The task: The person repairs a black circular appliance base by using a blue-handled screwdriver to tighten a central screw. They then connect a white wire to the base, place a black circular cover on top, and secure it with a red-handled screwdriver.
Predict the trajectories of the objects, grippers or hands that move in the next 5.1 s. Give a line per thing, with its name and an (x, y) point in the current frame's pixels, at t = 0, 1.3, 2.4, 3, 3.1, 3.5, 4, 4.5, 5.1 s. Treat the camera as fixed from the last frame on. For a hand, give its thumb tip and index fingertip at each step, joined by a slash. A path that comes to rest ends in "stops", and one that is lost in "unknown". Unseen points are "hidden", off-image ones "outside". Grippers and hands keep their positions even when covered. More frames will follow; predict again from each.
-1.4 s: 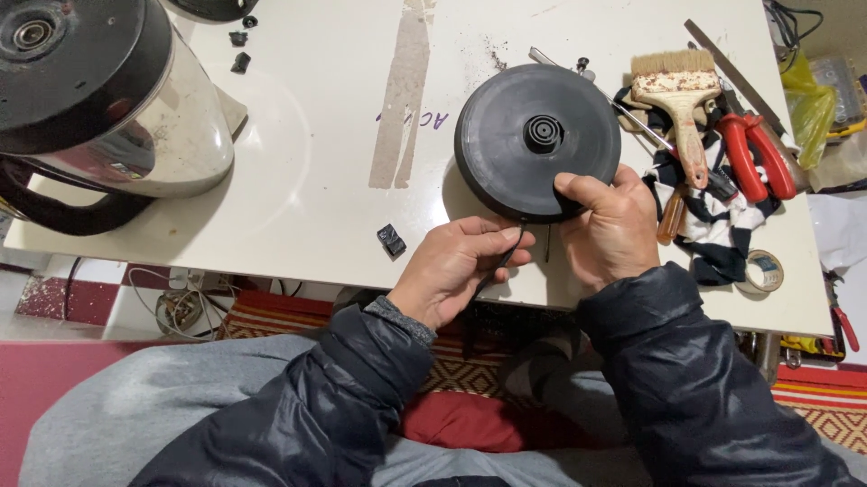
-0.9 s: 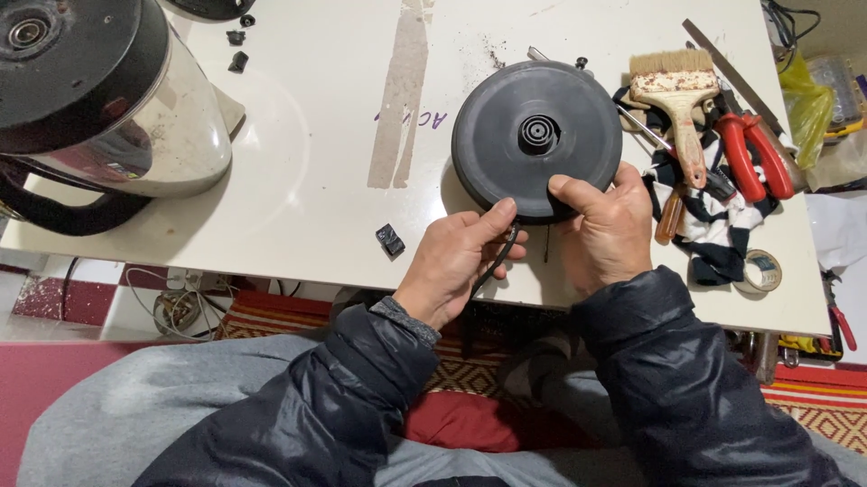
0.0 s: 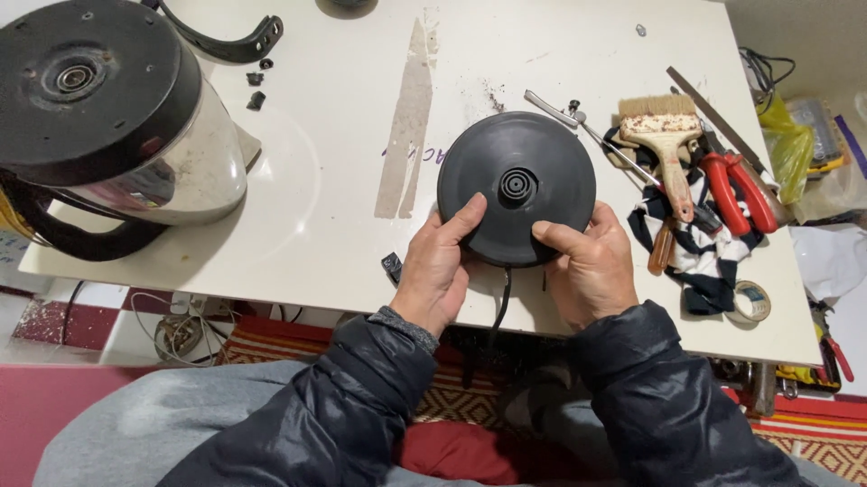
black round kettle base with cord: (516, 188) (523, 186) (517, 262) (526, 302) (529, 302) (531, 304) (537, 310) stops
left hand: (483, 195)/(478, 191) (479, 193)/(471, 191) (481, 229)/(514, 222) (499, 288)/(514, 271) (499, 289)/(515, 265) (503, 301)/(517, 265) (514, 311)/(525, 269) (514, 331)/(525, 281) (511, 333)/(524, 287)
right hand: (525, 221)/(562, 194) (526, 232)/(555, 188) (565, 305)/(536, 277) (541, 348)/(531, 335) (543, 348)/(536, 336) (569, 381)/(561, 326) (564, 360)/(559, 300) (556, 369)/(574, 290) (594, 319)/(593, 261)

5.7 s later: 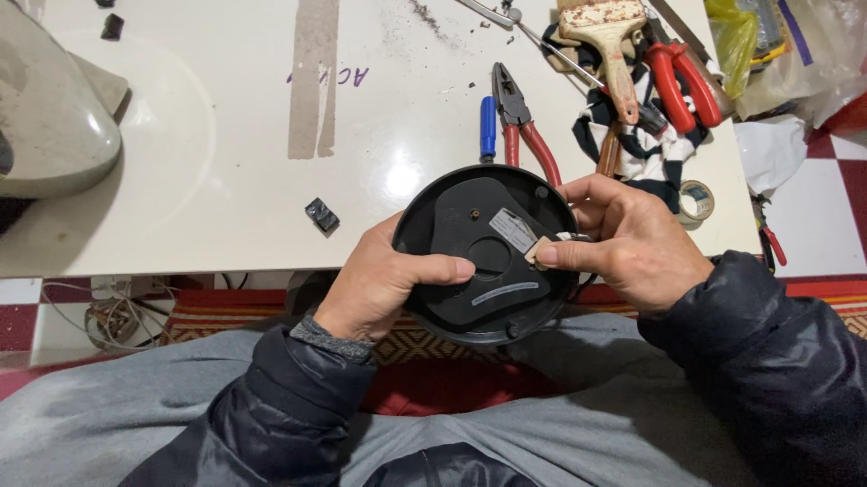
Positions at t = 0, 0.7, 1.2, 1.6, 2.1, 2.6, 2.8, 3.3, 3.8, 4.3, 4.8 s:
black round kettle base with cord: (486, 254) (484, 256) (490, 260) (485, 267) (480, 269) (481, 271) (480, 272) (449, 251) (444, 213) (438, 192) (431, 194)
left hand: (471, 270)/(468, 220) (476, 259)/(466, 218) (482, 264)/(468, 221) (480, 264)/(452, 225) (475, 261)/(455, 222) (471, 258)/(455, 226) (472, 253)/(451, 220) (446, 229)/(426, 198) (456, 189)/(415, 173) (438, 167)/(421, 142) (429, 176)/(409, 159)
right hand: (539, 255)/(544, 210) (536, 255)/(541, 215) (528, 259)/(531, 223) (520, 262)/(529, 231) (518, 256)/(520, 232) (518, 259)/(517, 233) (515, 259)/(513, 226) (552, 161)/(537, 157) (603, 72)/(600, 56) (617, 80)/(634, 64) (446, 144)/(442, 130)

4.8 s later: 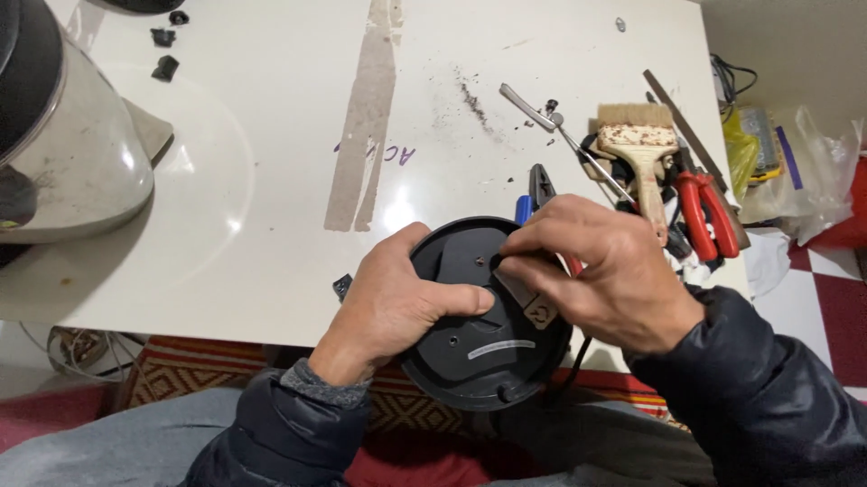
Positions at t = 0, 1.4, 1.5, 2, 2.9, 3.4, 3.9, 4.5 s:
long screwdriver with red and black handle: (627, 199) (630, 206) (631, 207) (689, 228) (667, 255) (644, 256) (617, 256) (621, 250)
left hand: (489, 298)/(463, 267) (498, 301)/(452, 249) (496, 302)/(452, 251) (489, 310)/(465, 276) (480, 313)/(450, 283) stops
right hand: (507, 266)/(505, 250) (645, 266)/(664, 242) (644, 267)/(663, 246) (731, 245)/(749, 231) (778, 248)/(743, 227) unknown

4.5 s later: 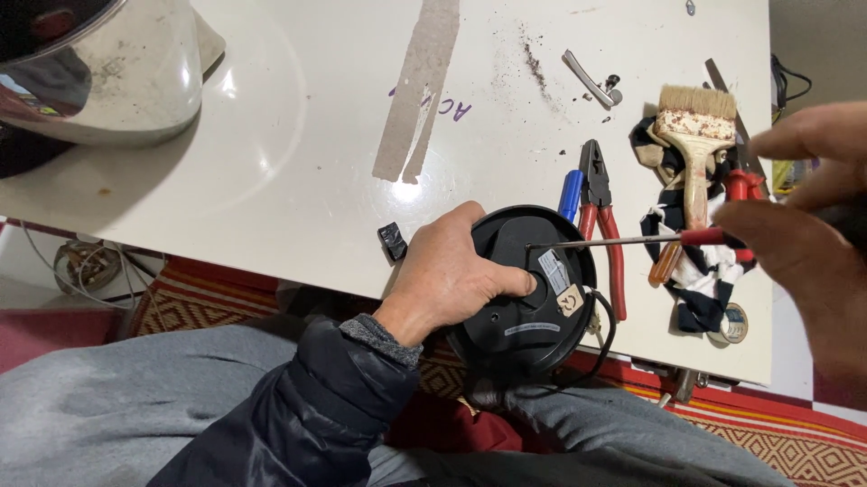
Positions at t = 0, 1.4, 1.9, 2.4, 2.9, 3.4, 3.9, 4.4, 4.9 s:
right hand: (721, 216)/(751, 142) (740, 258)/(748, 185) (722, 235)/(754, 162) (727, 237)/(752, 176) (747, 231)/(747, 188) (726, 240)/(764, 191) (729, 241)/(759, 190) (732, 249)/(749, 190) (735, 247)/(757, 197)

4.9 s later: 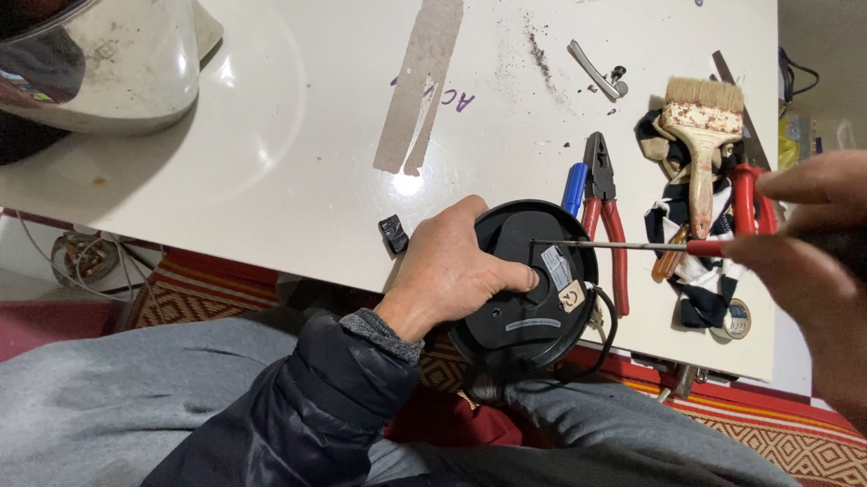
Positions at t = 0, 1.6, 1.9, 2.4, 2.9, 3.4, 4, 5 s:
long screwdriver with red and black handle: (688, 248) (746, 169) (715, 195) (673, 217) stops
left hand: (532, 281)/(493, 246) (532, 283)/(497, 243) (536, 285)/(502, 244) (539, 283)/(511, 242) (540, 279)/(508, 238) (542, 279)/(509, 238) (534, 243)/(512, 243) (543, 273)/(516, 248)
right hand: (740, 242)/(763, 191) (817, 179)/(825, 166) (748, 224)/(754, 205) (651, 286)/(671, 241) (548, 345)/(581, 264) (542, 357)/(578, 267) (543, 351)/(578, 257) (541, 356)/(572, 270)

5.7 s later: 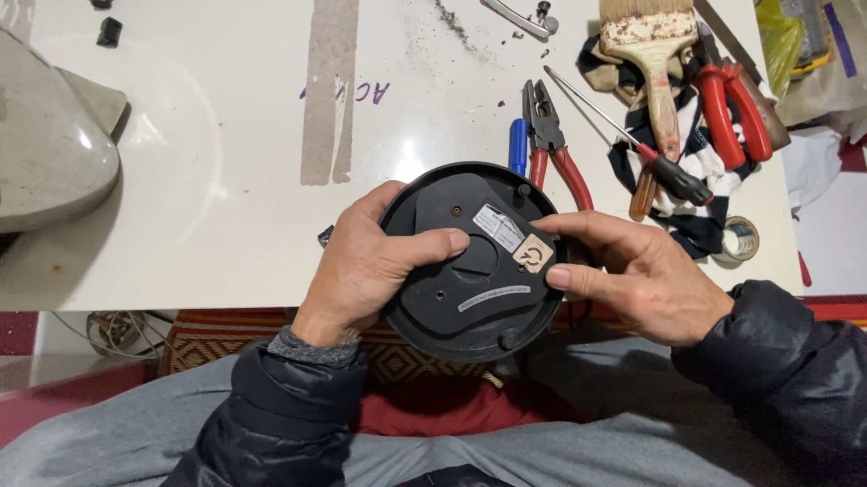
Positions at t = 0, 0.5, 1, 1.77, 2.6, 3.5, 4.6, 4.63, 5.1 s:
black round kettle base with cord: (473, 261) (483, 260) (486, 259) (487, 257) (494, 258) (518, 237) (511, 271) stops
left hand: (463, 237)/(449, 210) (474, 226)/(461, 202) (479, 218)/(464, 204) (481, 214)/(467, 197) (490, 235)/(460, 219) (489, 273)/(450, 227) (496, 254)/(461, 240) (496, 252)/(462, 239) (489, 252)/(464, 231)
right hand: (555, 276)/(533, 231) (555, 266)/(535, 217) (548, 268)/(533, 225) (549, 265)/(533, 219) (544, 266)/(531, 223) (589, 273)/(595, 243) (561, 270)/(574, 206) (560, 269)/(573, 205) (557, 265)/(560, 213)

